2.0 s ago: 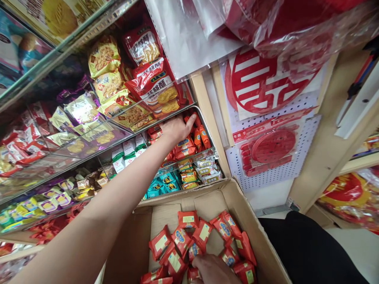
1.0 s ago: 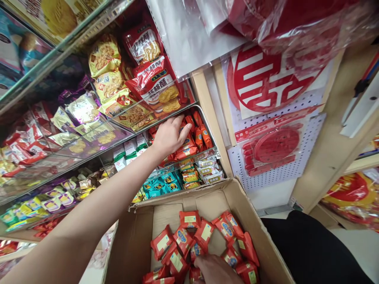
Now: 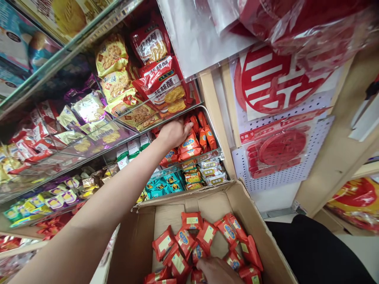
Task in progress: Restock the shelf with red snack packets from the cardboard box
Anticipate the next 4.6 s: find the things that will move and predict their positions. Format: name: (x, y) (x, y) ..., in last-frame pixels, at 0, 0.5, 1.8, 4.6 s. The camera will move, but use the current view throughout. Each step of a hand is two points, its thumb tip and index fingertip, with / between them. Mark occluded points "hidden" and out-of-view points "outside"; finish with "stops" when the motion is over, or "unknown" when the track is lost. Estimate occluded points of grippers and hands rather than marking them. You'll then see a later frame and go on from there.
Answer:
left hand: (193, 123)/(185, 120) (195, 118)/(187, 116) (182, 137)/(173, 128) unknown

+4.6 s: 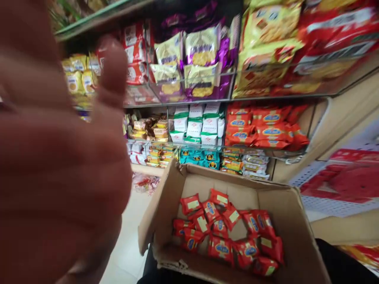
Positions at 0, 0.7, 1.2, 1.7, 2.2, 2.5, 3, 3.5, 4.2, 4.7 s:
red snack packet: (265, 222) (262, 220) (241, 201) (238, 196) (236, 200) (312, 134) (295, 124) (302, 117) (285, 115) (272, 109)

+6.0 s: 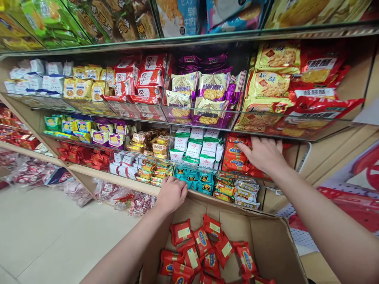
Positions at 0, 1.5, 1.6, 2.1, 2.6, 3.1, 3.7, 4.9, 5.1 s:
red snack packet: (212, 226) (212, 226) (212, 226) (211, 227) (229, 219) (222, 231) (219, 224) (253, 144) (254, 144)
left hand: (188, 186)/(187, 191) (190, 185)/(187, 193) (190, 186)/(186, 193) (191, 187)/(187, 195) (233, 229)/(228, 222) (233, 246)/(228, 228) (214, 212)/(206, 215) (228, 247)/(220, 245) (228, 249)/(220, 247)
right hand: (240, 143)/(251, 138) (231, 140)/(239, 137) (234, 143)/(240, 135) (215, 239)/(210, 222) (239, 221)/(236, 215) (232, 224)/(234, 238) (225, 238)/(224, 222) (241, 141)/(243, 139) (242, 142)/(244, 138)

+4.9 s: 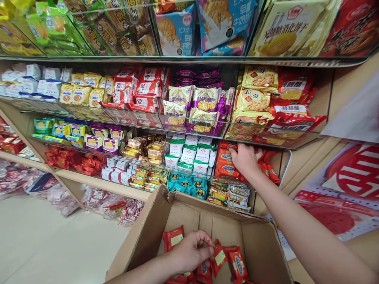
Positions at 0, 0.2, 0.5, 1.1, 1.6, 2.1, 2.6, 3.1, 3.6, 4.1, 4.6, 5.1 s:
red snack packet: (219, 257) (219, 257) (219, 257) (219, 257) (219, 257) (219, 257) (215, 262) (231, 269) (213, 261) (207, 235) (213, 232) (212, 235)
left hand: (220, 252)/(212, 250) (221, 253)/(213, 252) (214, 257)/(213, 256) (207, 270)/(213, 266) (205, 273)/(212, 270) (204, 269)/(208, 264) (195, 272)/(198, 258) (211, 272)/(211, 244) (214, 271)/(214, 268) (208, 230)/(206, 230) (201, 218)/(210, 230) (214, 252)/(210, 213)
right hand: (232, 148)/(234, 147) (233, 149)/(235, 146) (234, 150)/(235, 147) (225, 165)/(231, 151) (222, 157)/(228, 148) (224, 160)/(227, 149) (215, 274)/(210, 253) (222, 271)/(226, 268) (217, 240)/(217, 250) (213, 238)/(213, 233) (215, 242)/(221, 238) (218, 241)/(222, 231)

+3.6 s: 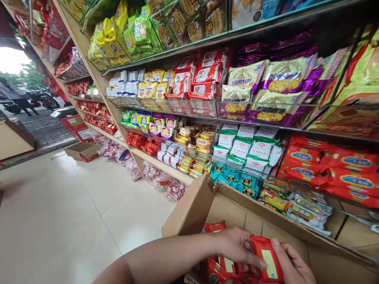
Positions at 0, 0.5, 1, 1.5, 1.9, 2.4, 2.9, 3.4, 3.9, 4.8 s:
red snack packet: (266, 260) (262, 232) (271, 232) (270, 235) (278, 234) outside outside (363, 147) (338, 149) (315, 142)
left hand: (272, 271)/(266, 268) (265, 228)/(259, 227) (255, 212)/(265, 229) (273, 253)/(265, 211) (272, 234)/(271, 229) (269, 235)/(263, 226) (272, 251)/(263, 242) (269, 258)/(260, 248) (268, 264)/(260, 255) (264, 266)/(264, 260)
right hand: (272, 242)/(270, 252) (269, 238)/(266, 233) (271, 243)/(279, 242) (276, 244)/(279, 235) (284, 243)/(289, 233) outside outside (375, 149)/(378, 144) (329, 159)/(346, 145) (315, 146)/(317, 140)

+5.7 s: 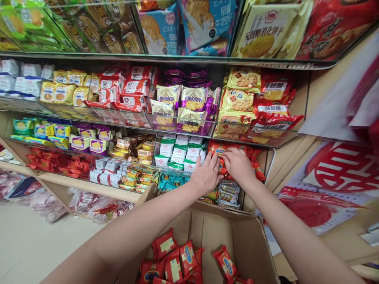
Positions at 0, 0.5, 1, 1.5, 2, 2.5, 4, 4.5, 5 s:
left hand: (223, 176)/(221, 159) (225, 177)/(223, 157) (244, 151)/(225, 144) (244, 146)/(231, 139) (240, 140)/(232, 138) (244, 141)/(231, 138) (217, 152)/(225, 142) (195, 269)/(206, 257) unknown
right hand: (225, 156)/(222, 156) (242, 225)/(238, 218) (262, 267)/(258, 259) outside/(272, 275) outside/(270, 276) outside/(276, 279) unknown

